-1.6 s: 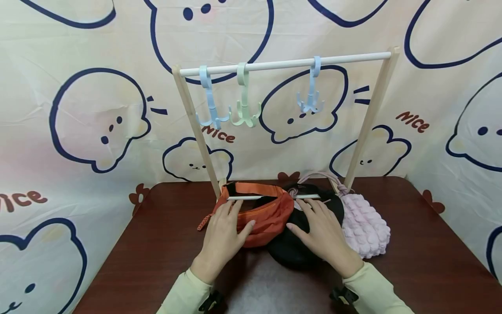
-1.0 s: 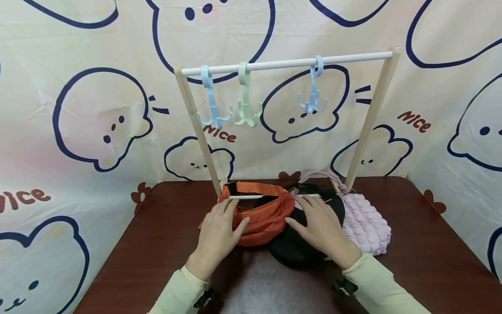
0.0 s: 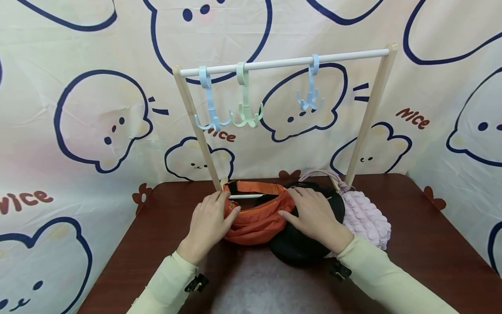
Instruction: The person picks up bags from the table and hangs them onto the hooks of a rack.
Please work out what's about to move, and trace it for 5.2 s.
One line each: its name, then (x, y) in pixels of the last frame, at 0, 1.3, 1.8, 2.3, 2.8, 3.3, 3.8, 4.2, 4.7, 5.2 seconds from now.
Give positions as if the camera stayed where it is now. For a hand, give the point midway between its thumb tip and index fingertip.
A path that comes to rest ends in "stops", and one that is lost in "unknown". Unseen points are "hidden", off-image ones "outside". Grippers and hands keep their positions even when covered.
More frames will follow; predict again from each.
left hand: (229, 200) (228, 195) (226, 194) (226, 191) (228, 190) stops
right hand: (278, 200) (276, 194) (272, 192) (272, 191) (273, 190) (273, 190) (269, 188) stops

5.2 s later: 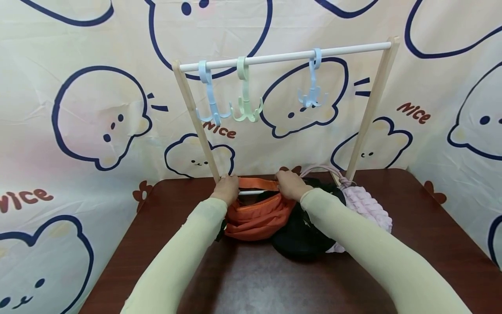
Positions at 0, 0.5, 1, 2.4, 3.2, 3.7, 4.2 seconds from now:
left hand: (233, 188) (233, 188) (231, 186) (230, 188) (225, 189) (222, 192) (217, 190)

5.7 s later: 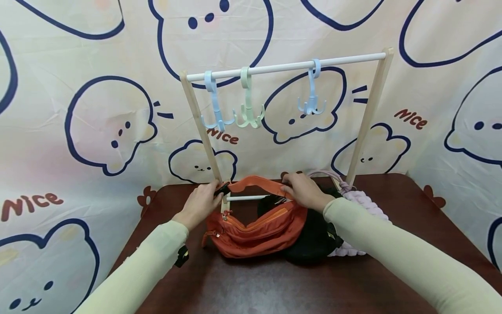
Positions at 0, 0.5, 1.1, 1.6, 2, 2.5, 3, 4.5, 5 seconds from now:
right hand: (275, 187) (276, 189) (276, 195) (276, 196) (277, 197) (279, 197) (277, 196) (276, 189) (275, 183)

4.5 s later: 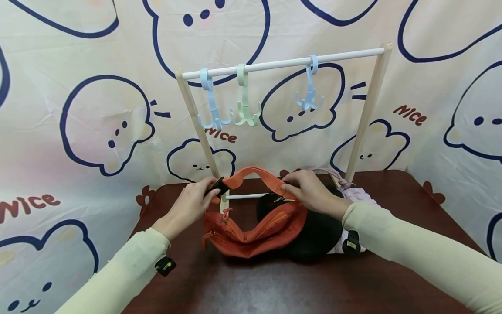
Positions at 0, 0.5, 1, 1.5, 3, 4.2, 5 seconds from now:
orange waist bag: (253, 227) (252, 223) (251, 220) (250, 218) (241, 210) (235, 206) (232, 202)
left hand: (215, 187) (212, 184) (211, 182) (209, 178) (198, 165) (192, 160) (189, 154)
right hand: (275, 187) (273, 182) (272, 179) (271, 174) (262, 162) (256, 154) (252, 148)

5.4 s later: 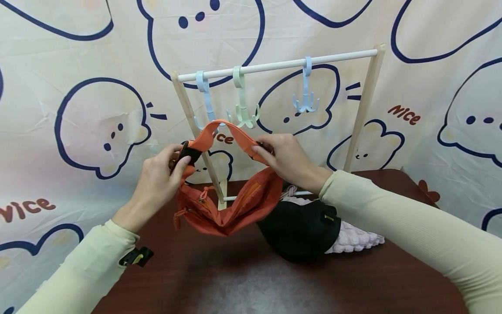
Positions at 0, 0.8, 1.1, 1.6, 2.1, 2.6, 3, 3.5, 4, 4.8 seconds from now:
left hand: (184, 154) (179, 150) (179, 149) (178, 146) (178, 145) (179, 146) (182, 148) (187, 153) (193, 155) (200, 158)
right hand: (246, 148) (240, 144) (236, 143) (235, 142) (236, 145) (234, 147) (237, 148) (235, 153) (231, 158) (227, 163)

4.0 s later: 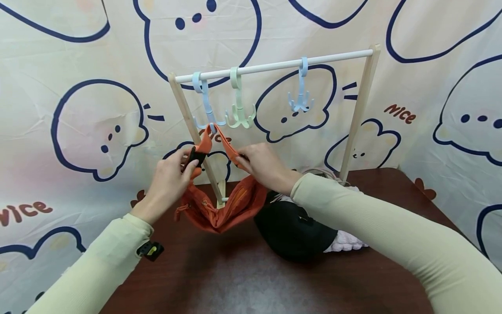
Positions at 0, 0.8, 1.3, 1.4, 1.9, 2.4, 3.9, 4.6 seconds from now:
orange waist bag: (221, 201) (224, 201) (226, 198) (227, 197) (228, 195) (229, 194) (232, 189) (233, 186)
left hand: (191, 156) (198, 159) (201, 158) (201, 159) (201, 160) (198, 159) (198, 161) (203, 162)
right hand: (230, 158) (225, 163) (225, 162) (226, 163) (228, 162) (229, 163) (236, 158) (241, 160)

